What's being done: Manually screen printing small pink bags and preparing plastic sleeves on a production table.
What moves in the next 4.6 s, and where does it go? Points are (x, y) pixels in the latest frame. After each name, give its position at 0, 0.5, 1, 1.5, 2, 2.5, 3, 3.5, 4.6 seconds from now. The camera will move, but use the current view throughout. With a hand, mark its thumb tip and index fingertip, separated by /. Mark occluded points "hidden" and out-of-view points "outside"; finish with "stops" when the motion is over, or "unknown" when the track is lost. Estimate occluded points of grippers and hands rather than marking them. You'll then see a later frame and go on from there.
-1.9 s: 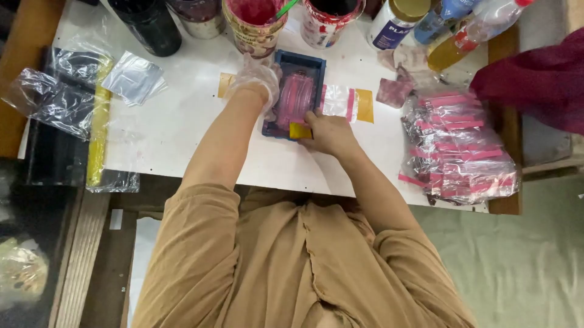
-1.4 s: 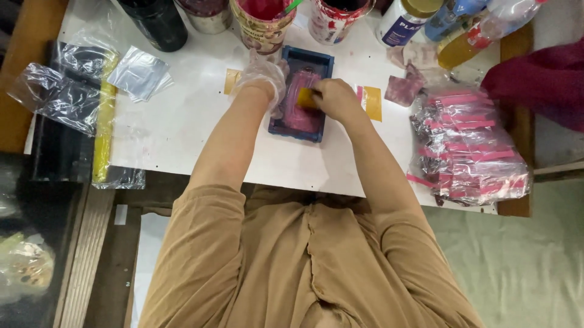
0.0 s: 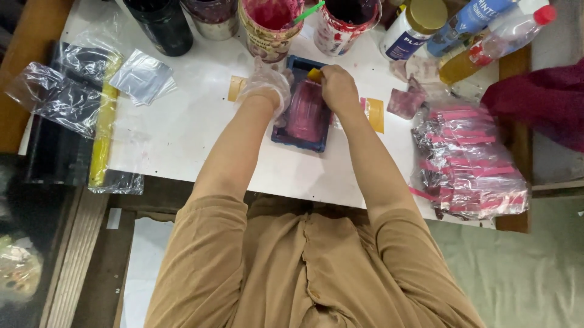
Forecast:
yellow squeegee: (315, 75) (307, 79) (299, 115) (308, 81) (303, 107) (307, 97) (307, 83) (306, 97) (309, 135)
left hand: (280, 115)/(293, 79) (281, 122)/(291, 77) (274, 105)/(291, 72) (277, 110)/(290, 74) (275, 116)/(291, 74) (275, 116)/(289, 71) (277, 121)/(292, 75) (275, 110)/(291, 74) (238, 68)/(228, 53)
right hand: (325, 76)/(321, 77) (320, 82)/(315, 84) (309, 125)/(305, 120) (320, 84)/(315, 86) (315, 113)/(309, 113) (317, 102)/(314, 102) (309, 85)/(308, 84) (321, 104)/(313, 101) (320, 140)/(316, 123)

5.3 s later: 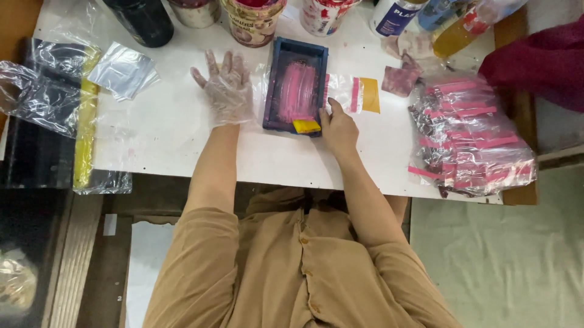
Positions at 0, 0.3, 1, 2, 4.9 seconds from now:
blue screen printing frame: (296, 87) (296, 86) (296, 85) (296, 84) (371, 80)
yellow squeegee: (307, 126) (307, 126) (307, 126) (307, 126) (371, 124)
left hand: (248, 77)/(239, 52) (265, 90)/(262, 68) (266, 88)/(268, 66) (263, 90)/(264, 69) (252, 89)/(249, 62)
right hand: (322, 108)/(329, 98) (316, 101)/(325, 94) (313, 104)/(321, 95) (313, 106)/(323, 96) (386, 108)/(391, 96)

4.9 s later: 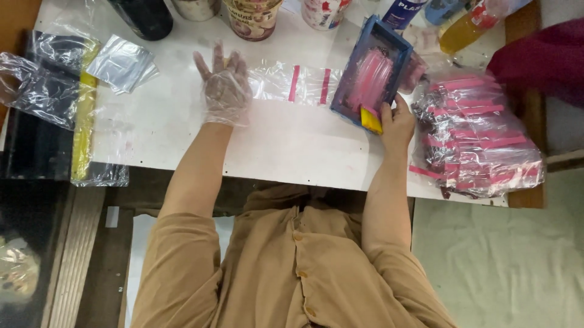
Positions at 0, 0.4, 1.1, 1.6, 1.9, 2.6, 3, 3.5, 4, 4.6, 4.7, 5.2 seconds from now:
blue screen printing frame: (371, 75) (374, 76) (373, 77) (307, 75) (270, 74) (265, 77) stops
yellow squeegee: (370, 120) (372, 122) (372, 122) (314, 123) (275, 119) stops
left hand: (249, 83)/(246, 56) (296, 89)/(286, 69) (298, 100)/(282, 67) (253, 76)/(235, 79) (245, 79)/(227, 84) (253, 81)/(235, 91) (248, 81)/(234, 90) (244, 77)/(232, 87) (244, 79)/(232, 88) (243, 79)/(232, 87) stops
right hand: (386, 104)/(392, 92) (386, 105)/(394, 93) (386, 107)/(396, 94) (328, 105)/(337, 94) (284, 100)/(296, 86) (282, 120)/(287, 107) (291, 133)/(289, 116) (294, 134)/(292, 115) (293, 134)/(290, 116) (292, 134)/(289, 114) stops

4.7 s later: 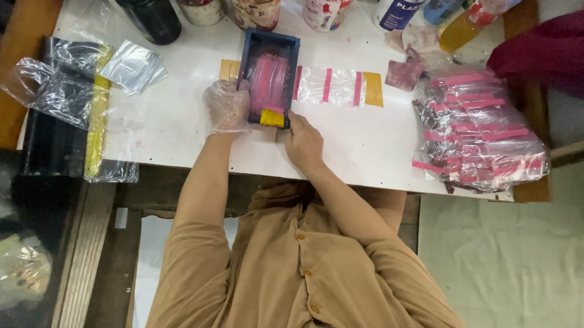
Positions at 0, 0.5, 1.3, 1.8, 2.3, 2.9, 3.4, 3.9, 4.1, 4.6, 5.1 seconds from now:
yellow squeegee: (272, 118) (272, 118) (272, 118) (272, 118) (274, 120) (280, 91) (271, 108) (272, 59) (271, 58) (269, 91) (269, 66)
left hand: (245, 80)/(235, 88) (242, 82)/(235, 89) (248, 84)/(245, 66) (249, 83)/(249, 65) (261, 103)/(246, 48) (263, 82)/(246, 47) (255, 79)/(245, 48) (268, 107)/(247, 48) (270, 106)/(247, 49) (249, 66)/(243, 47) (264, 95)/(244, 47)
right hand: (293, 131)/(289, 112) (290, 132)/(286, 112) (294, 129)/(288, 114) (295, 125)/(285, 119) (265, 132)/(271, 117) (282, 87)/(283, 88) (277, 103)/(274, 104) (279, 58)/(274, 55) (275, 58)/(277, 61) (282, 95)/(279, 95) (269, 64)/(273, 69)

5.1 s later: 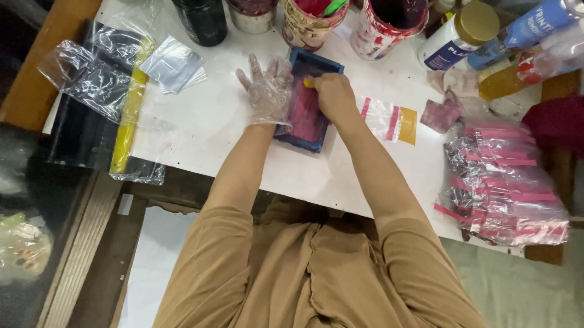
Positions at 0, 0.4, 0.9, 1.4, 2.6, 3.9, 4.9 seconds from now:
yellow squeegee: (308, 83) (297, 118) (307, 80) (310, 86) (296, 115) (299, 130) (309, 103)
left hand: (301, 113)/(289, 63) (290, 81)/(287, 59) (292, 119)/(286, 60) (287, 76)/(284, 60) (290, 87)/(286, 61) (288, 79)/(287, 65) (289, 78)/(284, 62)
right hand: (310, 82)/(312, 87) (310, 121)/(305, 120) (308, 82)/(313, 86) (310, 88)/(313, 92) (307, 114)/(304, 114) (310, 133)/(311, 136) (316, 103)/(308, 95)

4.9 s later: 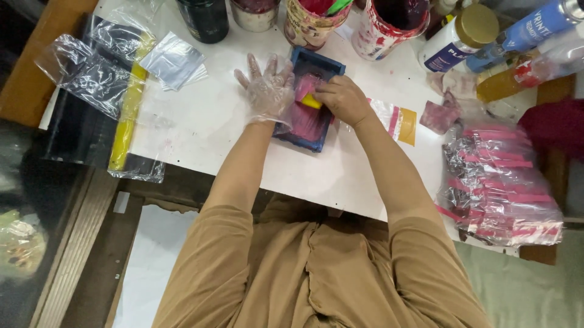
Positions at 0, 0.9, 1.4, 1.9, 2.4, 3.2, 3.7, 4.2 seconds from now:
yellow squeegee: (311, 101) (325, 87) (314, 89) (328, 71) (313, 83) (302, 95) (319, 76) (317, 72)
left hand: (293, 76)/(288, 60) (292, 75)/(288, 59) (292, 77)/(288, 59) (292, 76)/(289, 60) (294, 82)/(288, 59) (291, 76)/(289, 60) (293, 88)/(288, 61) (290, 76)/(288, 60)
right hand: (319, 101)/(311, 93) (334, 90)/(331, 85) (317, 89)/(325, 77) (333, 74)/(341, 60) (323, 89)/(318, 73) (313, 106)/(308, 100) (328, 80)/(327, 81) (324, 75)/(324, 76)

